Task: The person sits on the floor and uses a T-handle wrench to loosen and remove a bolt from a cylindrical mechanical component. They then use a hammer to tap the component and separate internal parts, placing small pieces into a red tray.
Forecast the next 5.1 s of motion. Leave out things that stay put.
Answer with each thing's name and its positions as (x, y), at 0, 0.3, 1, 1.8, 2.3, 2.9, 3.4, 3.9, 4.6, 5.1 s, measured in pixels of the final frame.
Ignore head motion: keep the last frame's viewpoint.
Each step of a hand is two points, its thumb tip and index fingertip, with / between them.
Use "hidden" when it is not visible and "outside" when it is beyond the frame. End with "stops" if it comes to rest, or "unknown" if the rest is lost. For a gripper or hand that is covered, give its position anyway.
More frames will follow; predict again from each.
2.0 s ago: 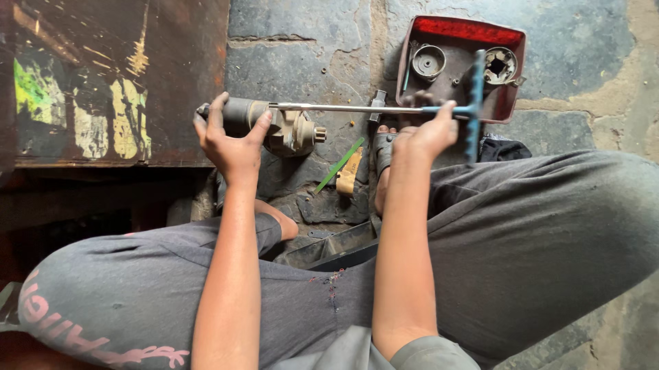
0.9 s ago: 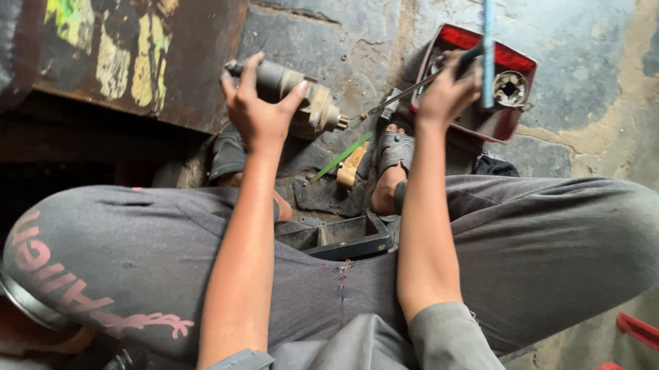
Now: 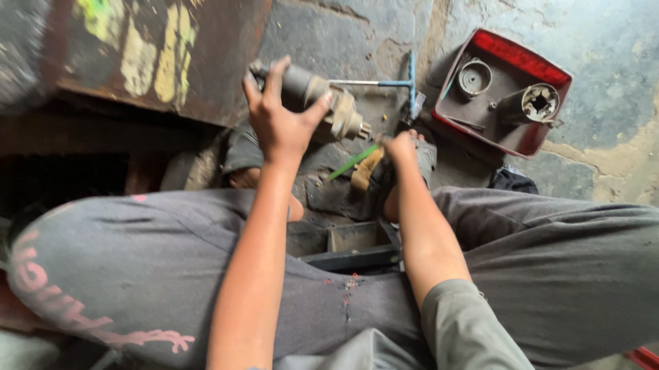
cylindrical metal starter motor: (312, 100) (309, 109) (299, 124) (306, 117) (302, 113) (308, 114) stops
left hand: (327, 95)/(286, 58) (318, 115)/(275, 77) (264, 108)/(249, 100) (270, 98)/(258, 89) (272, 99)/(263, 87) (279, 99)/(271, 90) (290, 97)/(277, 93) (289, 102)/(279, 94) (341, 143)/(265, 84) (341, 124)/(271, 83)
right hand: (367, 128)/(394, 133) (362, 133)/(385, 137) (363, 130)/(376, 121) (355, 95)/(355, 89) (345, 119)/(345, 113) (340, 117)/(344, 119) (340, 116)/(340, 118) (341, 118)/(339, 119) (342, 115)/(341, 116) (344, 111)/(343, 114)

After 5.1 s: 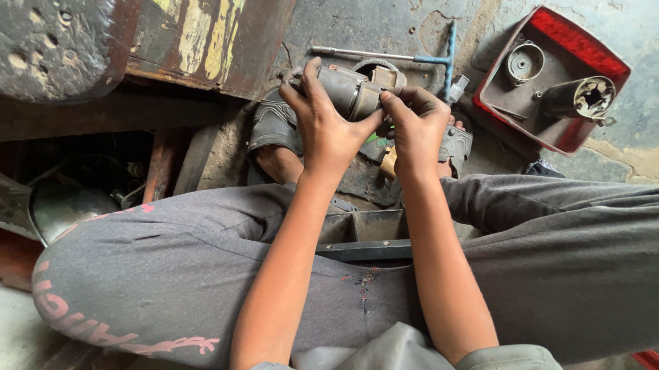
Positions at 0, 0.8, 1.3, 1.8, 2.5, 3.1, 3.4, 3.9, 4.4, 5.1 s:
cylindrical metal starter motor: (348, 95) (352, 91) (350, 89) (347, 90) (342, 91) (346, 92) (345, 104) (343, 103) (356, 82) (348, 80)
blue T-handle socket wrench: (395, 57) (395, 57) (395, 57) (395, 57) (395, 57) (395, 57) (395, 57) (400, 42) outside (541, 131)
left hand: (383, 108)/(313, 58) (385, 106)/(319, 54) (380, 105)/(316, 53) (377, 106)/(314, 53) (376, 103)/(314, 56) (368, 105)/(310, 57) (358, 126)/(307, 78) (355, 123)/(301, 80) (375, 86)/(316, 41) (364, 77)/(307, 34)
right hand: (387, 94)/(385, 96) (395, 91)/(391, 92) (390, 89)/(390, 96) (386, 80)/(384, 99) (380, 79)/(377, 101) (422, 45)/(402, 73) (435, 41)/(457, 43) (428, 21)/(436, 44) outside (589, 120)/(599, 135)

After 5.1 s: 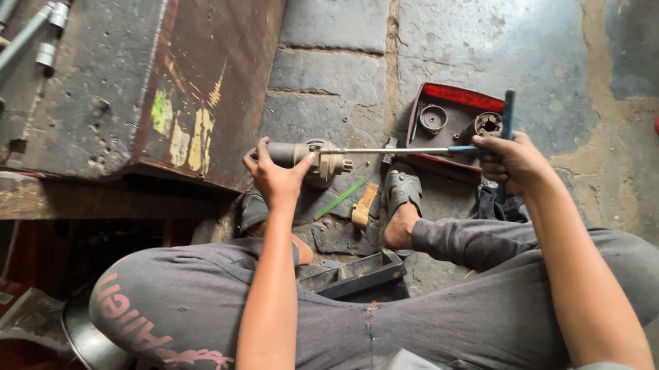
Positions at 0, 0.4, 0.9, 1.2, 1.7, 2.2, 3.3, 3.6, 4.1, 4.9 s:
blue T-handle socket wrench: (424, 150) (422, 153) (419, 156) (415, 156) (408, 163) (406, 160) (406, 163) (412, 155) (398, 163) (401, 158)
right hand: (480, 139)/(493, 147) (472, 145)/(485, 154) (466, 149)/(480, 158) (461, 147)/(473, 147) (473, 156)/(470, 158) (535, 152)/(496, 149) (481, 135)/(499, 135) (502, 139)/(501, 130) (460, 193)/(453, 162) (466, 175)/(466, 158)

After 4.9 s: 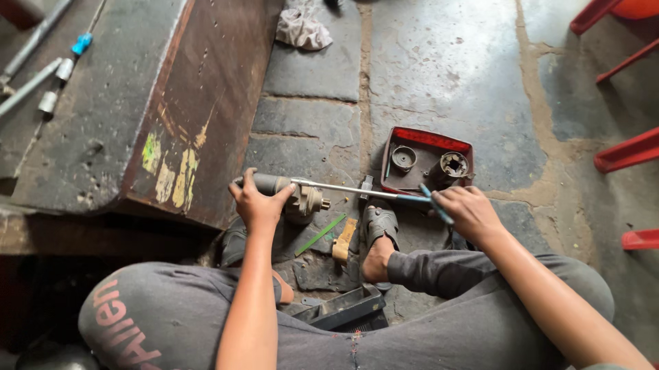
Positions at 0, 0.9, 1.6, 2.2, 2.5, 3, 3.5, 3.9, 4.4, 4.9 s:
right hand: (437, 209)/(435, 193) (439, 190)/(432, 181) (439, 171)/(431, 188) (423, 186)/(430, 192) (445, 183)/(440, 176) (442, 213)/(425, 192) (452, 179)/(447, 191) (435, 205)/(428, 189) (442, 177)/(443, 200) (402, 192)/(392, 195)

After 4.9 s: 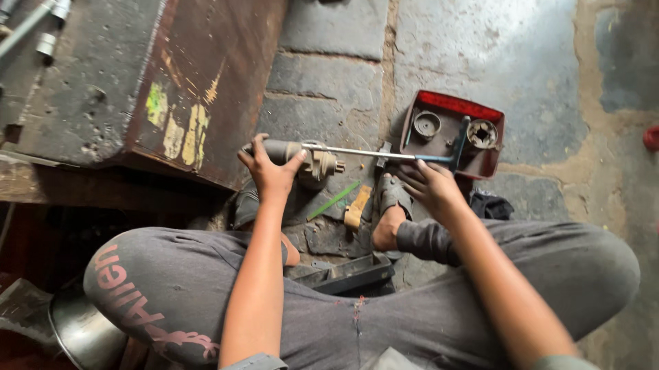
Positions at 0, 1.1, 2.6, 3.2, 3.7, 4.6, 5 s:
right hand: (422, 161)/(411, 164) (439, 147)/(436, 151) (436, 145)/(429, 153) (431, 145)/(435, 148) (443, 143)/(433, 133) (434, 138)/(431, 142) (436, 142)/(426, 138)

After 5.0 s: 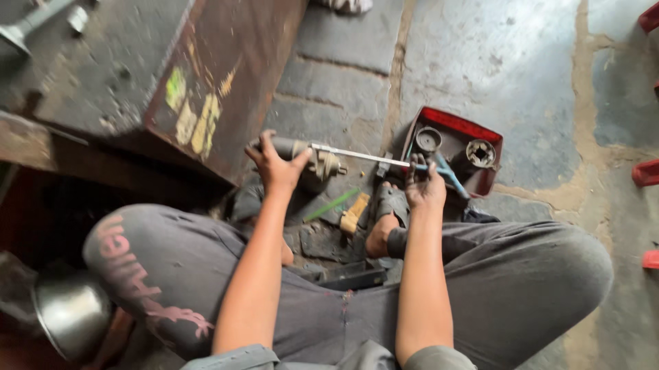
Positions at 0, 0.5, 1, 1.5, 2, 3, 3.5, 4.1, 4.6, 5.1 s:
blue T-handle socket wrench: (387, 160) (396, 159) (405, 151) (393, 163) (391, 164) (393, 156) (396, 159) (403, 158) (405, 158) (406, 151)
left hand: (307, 151)/(268, 130) (305, 151)/(271, 130) (307, 154)/(270, 133) (304, 153)/(269, 132) (304, 154)/(268, 134) (306, 151)/(271, 131) (309, 152)/(273, 131) (313, 150)/(276, 129) (306, 131)/(286, 131) (301, 176)/(285, 138)
right hand: (436, 157)/(427, 152) (439, 156)/(439, 154) (450, 147)/(454, 146) (436, 160)/(434, 164) (437, 163)/(428, 156) (435, 156)/(449, 155) (448, 161)/(464, 154) (463, 136)/(461, 153) (460, 137)/(465, 156) (459, 124)/(457, 143)

